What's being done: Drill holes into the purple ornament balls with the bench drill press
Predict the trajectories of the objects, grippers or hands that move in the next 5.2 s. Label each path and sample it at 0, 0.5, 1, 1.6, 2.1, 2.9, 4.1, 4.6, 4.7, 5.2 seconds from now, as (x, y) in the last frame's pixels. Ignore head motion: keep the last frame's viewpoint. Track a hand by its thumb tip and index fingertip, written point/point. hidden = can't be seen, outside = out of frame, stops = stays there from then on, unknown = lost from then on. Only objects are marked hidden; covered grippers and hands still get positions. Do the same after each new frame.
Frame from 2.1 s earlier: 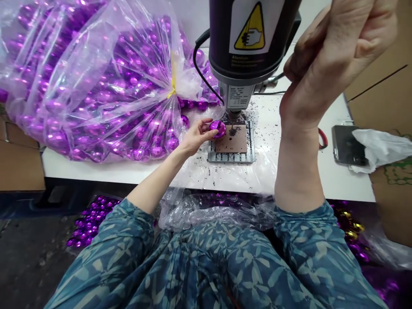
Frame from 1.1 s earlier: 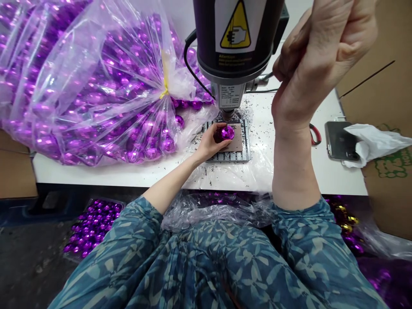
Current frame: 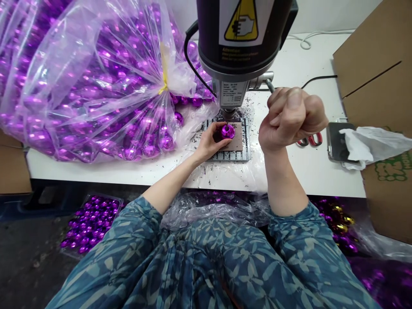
drill press feed lever: (270, 87) (275, 73) (275, 72) (275, 70) (276, 71) (276, 73) (275, 80) (271, 85) stops
purple ornament ball: (178, 119) (178, 119) (178, 119) (181, 114) (184, 110) (216, 126) (227, 131) stops
left hand: (232, 140)/(226, 125) (231, 144)/(223, 130) (220, 194)/(223, 189) (181, 121)/(183, 115) (194, 116)/(188, 102) (220, 129)/(211, 120) (233, 139)/(225, 126) stops

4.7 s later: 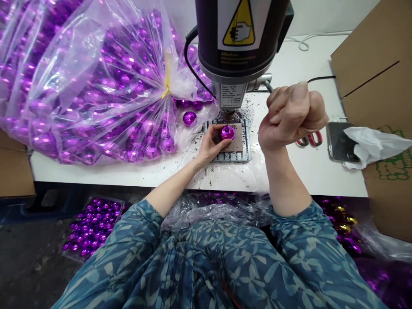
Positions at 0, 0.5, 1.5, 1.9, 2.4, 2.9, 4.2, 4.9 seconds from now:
drill press feed lever: (269, 88) (271, 85) (269, 76) (272, 76) (273, 78) (274, 77) (269, 89) (270, 80)
purple ornament ball: (189, 118) (189, 118) (189, 118) (186, 105) (220, 129) (227, 133) (228, 132) hidden
left hand: (232, 140)/(225, 127) (233, 140)/(224, 127) (188, 125)/(193, 115) (192, 107)/(187, 97) (224, 133)/(215, 124) (231, 142)/(225, 126) (232, 143)/(225, 127) (217, 209)/(218, 195)
right hand: (298, 91)/(282, 119) (311, 70)/(284, 111) outside/(303, 29) outside/(304, 37) outside/(301, 38) outside/(298, 43) (292, 89)/(282, 122) unknown

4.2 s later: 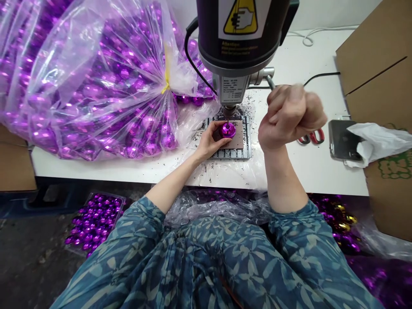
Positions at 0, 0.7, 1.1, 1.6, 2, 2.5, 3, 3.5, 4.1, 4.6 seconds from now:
drill press feed lever: (271, 83) (272, 74) (273, 68) (273, 66) (273, 68) (276, 70) (278, 69) (275, 72) (270, 81) (272, 83)
purple ornament ball: (198, 100) (198, 100) (198, 100) (194, 102) (205, 129) (219, 129) (227, 130) stops
left hand: (232, 140)/(226, 124) (217, 206)/(218, 192) (195, 110)/(199, 104) (196, 105)/(194, 94) (209, 134)/(205, 116) (220, 135)/(216, 123) (229, 138)/(226, 123) (233, 140)/(225, 124) stops

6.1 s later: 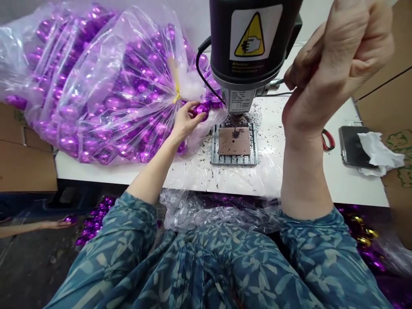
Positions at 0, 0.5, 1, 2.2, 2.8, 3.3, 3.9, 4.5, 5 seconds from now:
drill press feed lever: (281, 82) (281, 83) (282, 84) (276, 95) (283, 75) stops
purple ornament ball: (202, 112) (220, 134) (232, 133) (234, 136) (226, 149) hidden hidden hidden hidden
purple ornament ball: (205, 106) (205, 106) (205, 106) (205, 106) (205, 106) (205, 106) (205, 108) (215, 138) (228, 133)
left hand: (203, 115)/(202, 106) (222, 134)/(215, 126) (234, 140)/(226, 129) (239, 143)/(232, 131) (233, 157)/(228, 145) (217, 180)/(223, 175) (209, 106)/(209, 102) (215, 137)/(217, 125) (230, 138)/(224, 128)
right hand: outside/(315, 45) (353, 0)/(308, 43) (353, 8)/(307, 19) (296, 105)/(291, 129) outside/(339, 13) outside/(331, 9) outside/(338, 11) outside/(336, 13) outside/(334, 30)

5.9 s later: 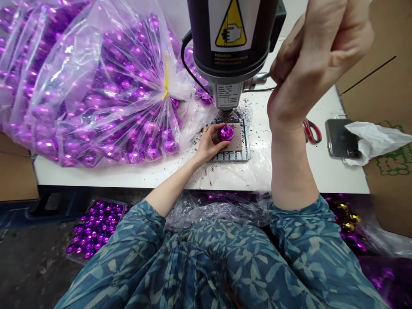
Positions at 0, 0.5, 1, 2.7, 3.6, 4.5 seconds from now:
drill press feed lever: (267, 76) (265, 84) (263, 89) (265, 73) (266, 77) (271, 79)
purple ornament ball: (207, 98) (207, 98) (207, 98) hidden (210, 133) (222, 131)
right hand: outside/(294, 43) (301, 71)/(278, 107) (278, 104)/(277, 124) outside/(306, 45) outside/(294, 44) outside/(291, 49)

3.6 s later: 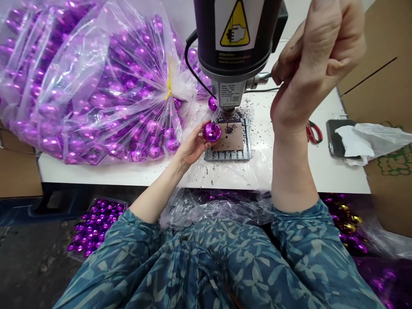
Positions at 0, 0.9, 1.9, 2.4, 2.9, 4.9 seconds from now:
drill press feed lever: (268, 76) (272, 77) (273, 79) (270, 80) (265, 84) (266, 73)
purple ornament ball: (212, 132) (224, 130) (227, 131) (228, 132) (227, 132) hidden
left hand: (204, 125)/(211, 122) (225, 135)/(221, 124) (229, 138)/(224, 123) (233, 140)/(226, 125) (232, 140)/(226, 126) (220, 105)/(218, 100)
right hand: outside/(295, 44) (330, 3)/(292, 50) (328, 8)/(294, 51) (314, 30)/(294, 85) (296, 75)/(289, 108) outside/(304, 47)

